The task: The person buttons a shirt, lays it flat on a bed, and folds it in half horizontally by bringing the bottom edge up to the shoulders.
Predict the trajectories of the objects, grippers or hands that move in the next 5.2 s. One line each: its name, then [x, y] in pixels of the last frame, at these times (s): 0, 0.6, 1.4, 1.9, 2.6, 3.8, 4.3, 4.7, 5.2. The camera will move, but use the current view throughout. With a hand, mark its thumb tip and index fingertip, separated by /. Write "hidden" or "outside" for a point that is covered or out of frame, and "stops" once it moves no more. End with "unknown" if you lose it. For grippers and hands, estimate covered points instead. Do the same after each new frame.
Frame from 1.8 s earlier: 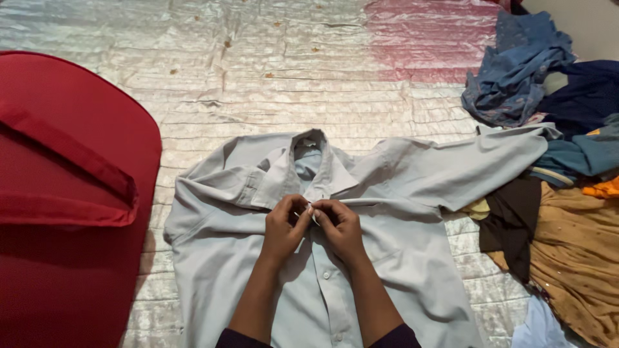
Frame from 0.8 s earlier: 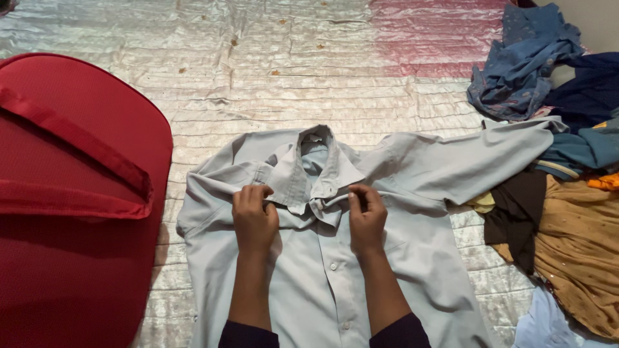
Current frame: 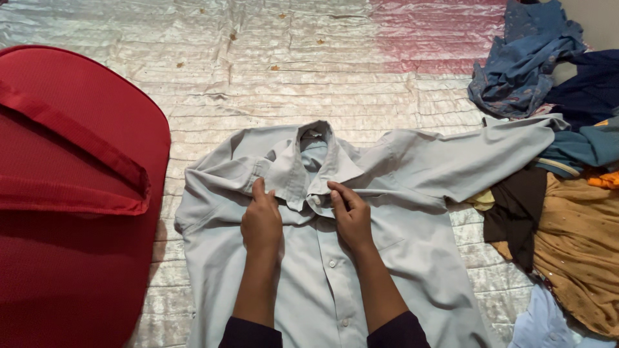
left hand: [273, 193]/[260, 183] [291, 196]/[288, 187] [303, 198]/[300, 194] [310, 200]/[307, 202] [302, 196]/[296, 189] [298, 194]/[300, 185] [306, 204]/[307, 180] [302, 210]/[312, 190] [307, 207]/[307, 195]
right hand: [332, 192]/[329, 183] [339, 192]/[343, 187] [331, 199]/[335, 191] [326, 203]/[336, 195] [313, 209]/[320, 196] [309, 209]/[317, 198] [313, 208]/[318, 199] [310, 213]/[314, 202] [319, 203]/[327, 197]

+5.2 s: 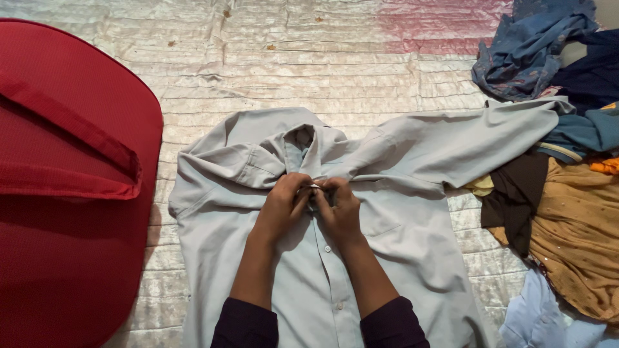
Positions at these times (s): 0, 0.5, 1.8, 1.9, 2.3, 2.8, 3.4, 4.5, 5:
light grey button-up shirt: [316, 242] [316, 242] [315, 243] [314, 243] [313, 245] [313, 248] [325, 253] [301, 263] [397, 141]
left hand: [307, 194]/[306, 181] [306, 193]/[305, 182] [297, 193]/[305, 186] [298, 193]/[304, 187] [303, 192]/[301, 190] [304, 196]/[302, 189] [221, 197]/[215, 193] [254, 236]/[257, 220] [257, 24]/[250, 22]
right hand: [318, 190]/[327, 184] [317, 191]/[326, 189] [313, 194]/[309, 189] [312, 193]/[310, 191] [313, 191]/[310, 187] [311, 195]/[305, 192] [445, 282]/[462, 260] outside [608, 149]/[614, 128]

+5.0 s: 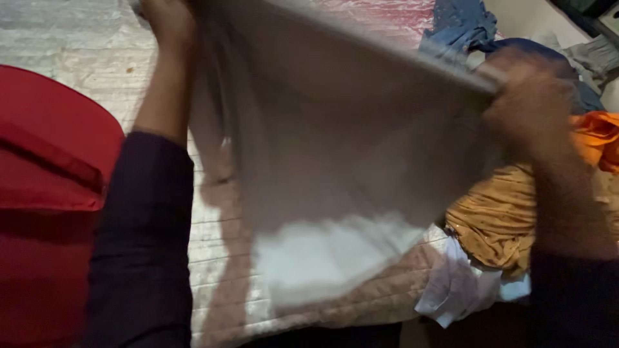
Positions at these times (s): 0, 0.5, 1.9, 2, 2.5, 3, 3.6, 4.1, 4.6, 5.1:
light grey button-up shirt: [329, 126] [286, 42] [321, 128] [320, 139] [310, 160] [309, 161] [312, 161] [311, 159] [302, 155] [300, 156]
right hand: [482, 120]/[486, 103] [541, 79]/[531, 66] [472, 188]/[474, 172] [482, 200]/[480, 186] [460, 242]/[461, 226] [461, 230]/[465, 230] [310, 257]/[307, 245] [332, 232]/[330, 220] [375, 217]/[373, 205] [418, 228]/[431, 210]

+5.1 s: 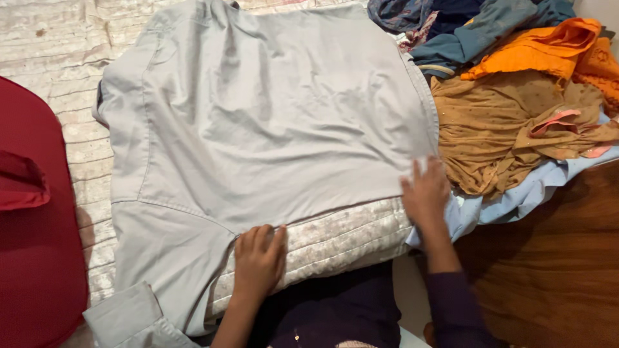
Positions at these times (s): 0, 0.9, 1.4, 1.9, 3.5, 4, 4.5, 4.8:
light grey button-up shirt: [269, 121] [285, 130] [288, 156] [290, 155] [281, 155] [270, 166] [270, 158] [272, 146]
left hand: [279, 247]/[278, 228] [143, 315]/[127, 287] outside/[116, 330] [134, 216]/[111, 203] [138, 248]/[120, 230] [177, 192]/[155, 174] [179, 189]/[162, 173] [174, 185]/[163, 172]
right hand: [399, 180]/[410, 160] [436, 183]/[453, 177] [462, 202]/[474, 191] [449, 171]/[465, 158] [387, 127]/[388, 112] [244, 145]/[235, 126] [181, 90]/[169, 76] [145, 67]/[143, 67]

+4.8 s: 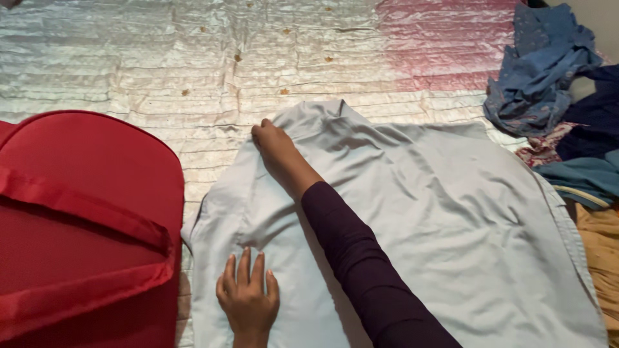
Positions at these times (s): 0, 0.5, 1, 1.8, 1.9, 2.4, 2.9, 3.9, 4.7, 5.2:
light grey button-up shirt: [377, 246] [375, 242] [374, 253] [379, 251] [383, 252] [381, 249] [378, 244] [396, 294] stops
left hand: [268, 272]/[259, 254] [270, 272]/[259, 253] [270, 274]/[245, 255] [269, 288]/[244, 270] [268, 286]/[245, 270] [264, 289]/[240, 271] [270, 274]/[250, 259] outside outside/[335, 323] outside
right hand: [259, 140]/[257, 139] [246, 149]/[247, 136] [328, 156]/[334, 137] [461, 133]/[462, 130] [469, 131]/[468, 129] [418, 170]/[431, 148] [465, 187]/[475, 169] outside/[600, 335] outside/[356, 319] [530, 325]/[557, 305]

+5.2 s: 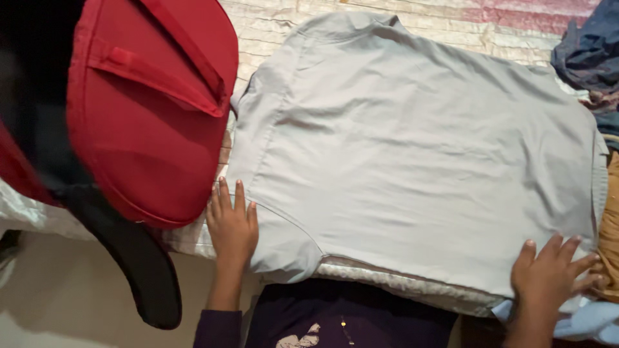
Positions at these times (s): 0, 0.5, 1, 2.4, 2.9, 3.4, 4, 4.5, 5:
light grey button-up shirt: [411, 159] [411, 159] [411, 159] [403, 162] [405, 157] [418, 148] [415, 131] [410, 130] [408, 128]
left hand: [252, 202]/[237, 181] [299, 156]/[296, 133] [290, 134]/[283, 108] [277, 289]/[238, 272] [248, 287]/[249, 278] [189, 171]/[199, 173] [264, 37]/[259, 25] [281, 38]/[279, 10] [302, 128]/[289, 85]
right hand: [531, 244]/[564, 235] [301, 173]/[302, 148] [308, 179]/[312, 153] [546, 318]/[542, 283] [590, 284]/[582, 264] [591, 212]/[589, 208] [579, 191]/[580, 193] [564, 185]/[575, 194] [562, 189]/[571, 194]

